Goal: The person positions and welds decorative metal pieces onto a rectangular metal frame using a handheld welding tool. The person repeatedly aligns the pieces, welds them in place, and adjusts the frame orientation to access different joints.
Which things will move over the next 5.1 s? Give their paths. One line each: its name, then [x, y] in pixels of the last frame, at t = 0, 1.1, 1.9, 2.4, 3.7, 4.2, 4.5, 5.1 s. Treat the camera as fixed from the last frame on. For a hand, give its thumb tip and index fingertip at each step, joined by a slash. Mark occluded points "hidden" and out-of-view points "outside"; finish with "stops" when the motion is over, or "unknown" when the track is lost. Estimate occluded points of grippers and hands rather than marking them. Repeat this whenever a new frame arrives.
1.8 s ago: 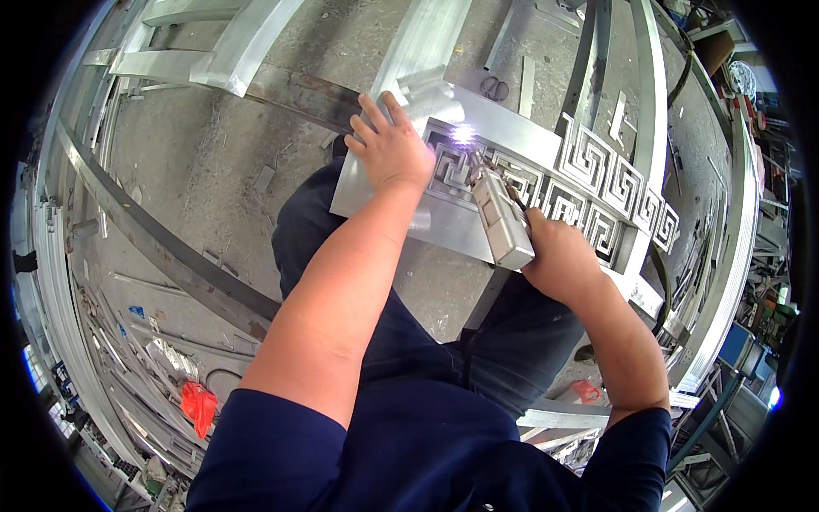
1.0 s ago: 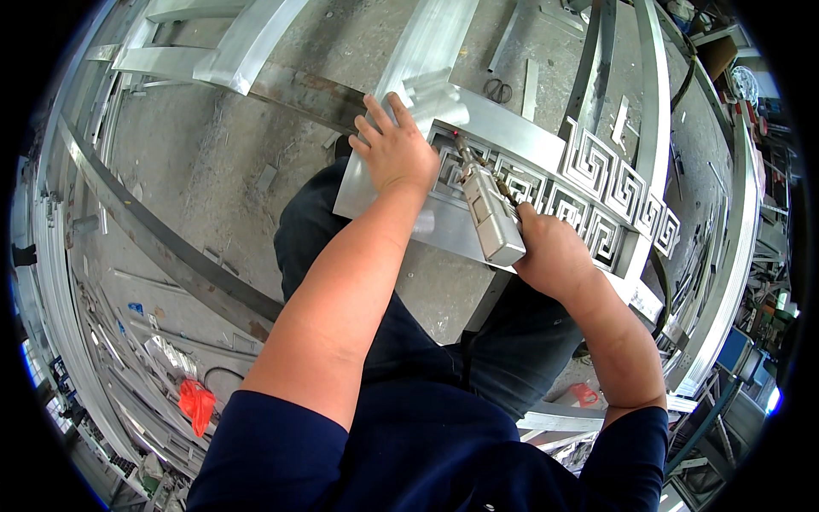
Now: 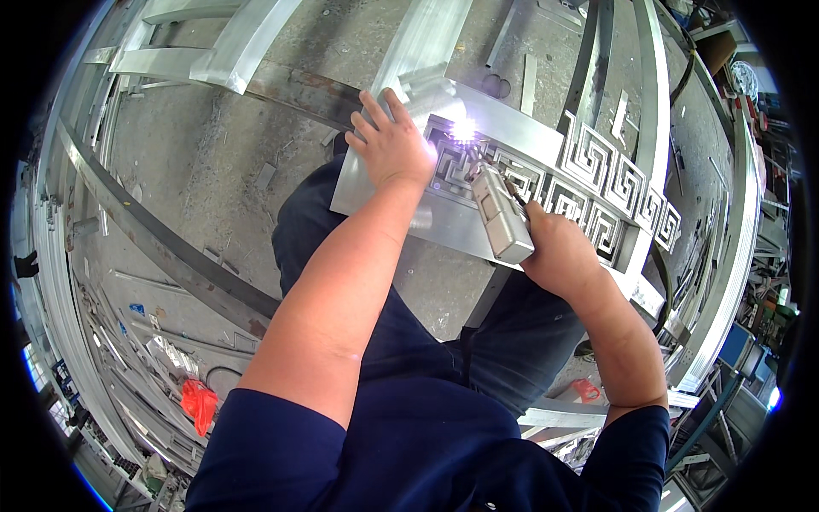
handheld laser welding gun: [500, 212] [624, 307] [579, 174] [543, 165] [536, 171] [546, 173] [565, 166] [596, 151]
left hand: [420, 135]/[381, 93] [487, 222]/[480, 193] [453, 173]/[516, 119] unknown
right hand: [525, 251]/[534, 227] [607, 344]/[619, 319] [597, 190]/[589, 209] [556, 182]/[558, 200] [545, 187]/[540, 199] [556, 190]/[550, 204] [572, 181]/[559, 191] [616, 163]/[590, 162]

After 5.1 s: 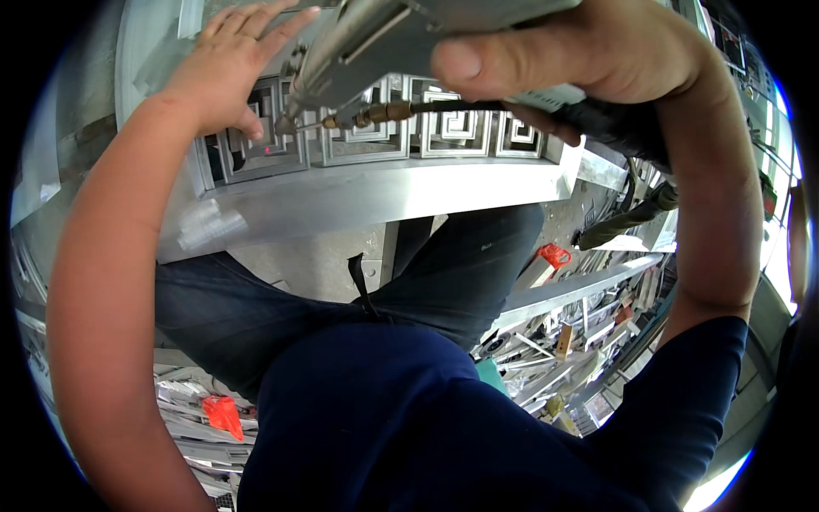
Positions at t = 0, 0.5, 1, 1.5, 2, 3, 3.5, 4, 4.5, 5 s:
handheld laser welding gun: [416, 38] [605, 146] [529, 317] [519, 337] [481, 309] [489, 333] stops
Greek-key patterned metal panel: [409, 125] [409, 125] [409, 125] [409, 125] [409, 125] [409, 125] [409, 125] [409, 125] [409, 125] [392, 114]
left hand: [250, 128]/[253, 43] [243, 132]/[311, 12] [254, 100]/[251, 0] [166, 118]/[130, 134] [158, 112]/[125, 124] [170, 119]/[132, 138] [177, 119]/[137, 136] stops
right hand: [422, 85]/[400, 71] [588, 233]/[563, 158] [505, 335]/[526, 321] [510, 355]/[520, 348] [478, 327]/[484, 318] [522, 298]/[532, 288] [384, 190]/[390, 151] [341, 177]/[377, 158] [295, 179]/[315, 154] [249, 195]/[288, 172]

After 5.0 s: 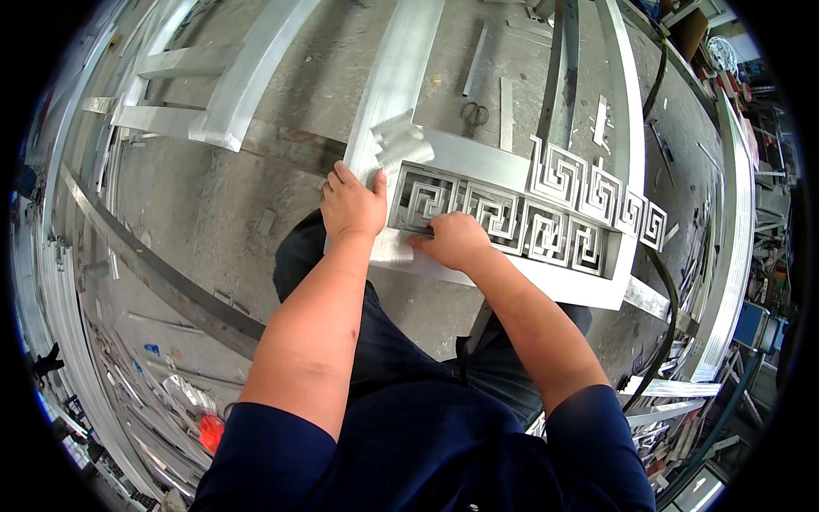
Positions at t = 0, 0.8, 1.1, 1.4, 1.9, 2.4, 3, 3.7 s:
left hand: [382, 173]/[338, 166] [383, 172]/[340, 165] [373, 167]/[334, 164] [400, 187]/[333, 160] [400, 198]/[334, 158] stops
right hand: [413, 244]/[439, 242] [441, 236]/[459, 231] [417, 257]/[437, 253] [424, 241]/[440, 241] [482, 234]/[490, 228] [536, 229]/[556, 231] [526, 254]/[535, 223] [527, 253]/[537, 231]

